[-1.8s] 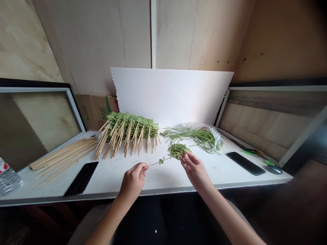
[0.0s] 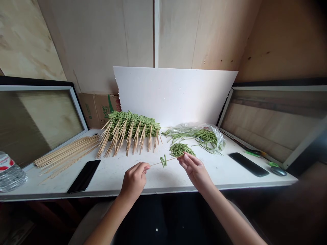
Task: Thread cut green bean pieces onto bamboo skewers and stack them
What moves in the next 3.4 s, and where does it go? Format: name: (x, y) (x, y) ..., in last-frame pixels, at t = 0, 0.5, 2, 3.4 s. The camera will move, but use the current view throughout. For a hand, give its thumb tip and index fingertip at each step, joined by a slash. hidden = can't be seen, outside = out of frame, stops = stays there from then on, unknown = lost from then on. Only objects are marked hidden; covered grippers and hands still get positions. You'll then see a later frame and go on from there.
left hand: (141, 169)/(150, 169) (140, 171)/(150, 170) (147, 173)/(156, 174) (147, 171)/(154, 171)
right hand: (185, 156)/(183, 153) (185, 156)/(183, 155) (174, 165)/(172, 164) (177, 164)/(172, 162)

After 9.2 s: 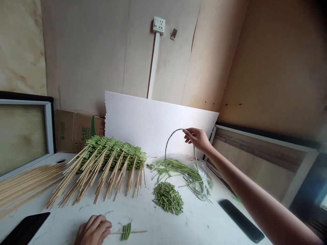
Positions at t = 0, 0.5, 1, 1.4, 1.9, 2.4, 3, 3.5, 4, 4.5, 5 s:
long green bean: (180, 129) (146, 162) (131, 210) (129, 229) (134, 229) (129, 231) (106, 244) outside outside outside outside
right hand: (184, 130)/(183, 134) (154, 170)/(152, 167) (171, 218)/(171, 225) (150, 232)/(142, 231) (157, 236)/(152, 232) (166, 237)/(164, 226) (158, 241)/(154, 232) outside outside outside outside

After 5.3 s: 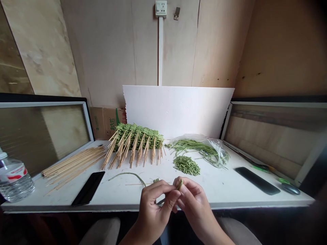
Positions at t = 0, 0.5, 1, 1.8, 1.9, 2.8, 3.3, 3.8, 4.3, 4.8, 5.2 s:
left hand: (179, 193)/(182, 198) (179, 194)/(179, 198) (178, 183)/(178, 195) (176, 184)/(177, 198) (177, 185)/(175, 200) (174, 183)/(177, 187) (173, 184)/(178, 195) (168, 186)/(173, 181) (170, 185)/(174, 183) (172, 180)/(169, 201) (164, 172)/(167, 177)
right hand: (180, 184)/(176, 191) (180, 184)/(176, 193) (179, 179)/(177, 189) (178, 180)/(179, 180) (178, 181)/(179, 182) (175, 177)/(177, 188) (177, 179)/(177, 187) (174, 177)/(174, 183) (175, 178)/(175, 184) (177, 175)/(178, 182) (188, 159)/(188, 160)

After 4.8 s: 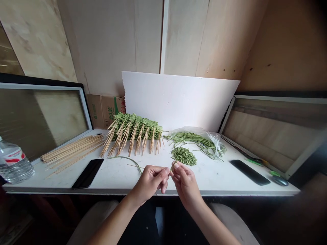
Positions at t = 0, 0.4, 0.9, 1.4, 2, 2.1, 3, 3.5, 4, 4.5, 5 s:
long green bean: (140, 171) (138, 168) (137, 166) (138, 168) (133, 168) (133, 167) (133, 167) (135, 169) (139, 168) stops
left hand: (171, 169)/(167, 188) (163, 162)/(166, 166) (159, 158)/(162, 157) (167, 163)/(163, 153) (170, 161)/(171, 162) (170, 161)/(172, 160) (160, 158)/(164, 155) (170, 165)/(168, 158) (171, 167)/(172, 170) (166, 159)/(167, 162) (166, 162)/(169, 161)
right hand: (176, 164)/(176, 172) (187, 151)/(187, 152) (188, 149)/(186, 150) (179, 144)/(176, 147) (172, 160)/(171, 161) (173, 159)/(171, 161) (175, 166)/(176, 169) (171, 166)/(169, 165) (173, 165)/(172, 168) (176, 159)/(174, 160) (176, 165)/(178, 166)

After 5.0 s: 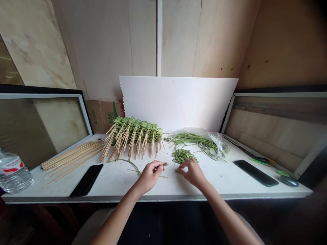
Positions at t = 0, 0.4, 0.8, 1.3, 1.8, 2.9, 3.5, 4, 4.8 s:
left hand: (165, 165)/(168, 163) (171, 171)/(170, 165) (168, 173)/(170, 173) (167, 172)/(170, 174) (164, 166)/(169, 166) (166, 174)/(169, 178) (163, 165)/(166, 167) (165, 168)/(167, 167) (165, 172)/(168, 173)
right hand: (177, 168)/(179, 169) (171, 170)/(169, 171) (171, 171)/(170, 173) (174, 167)/(173, 169) (180, 166)/(180, 171) (172, 171)/(169, 174) (180, 162)/(177, 162) (179, 161)/(178, 166) (168, 170)/(169, 173)

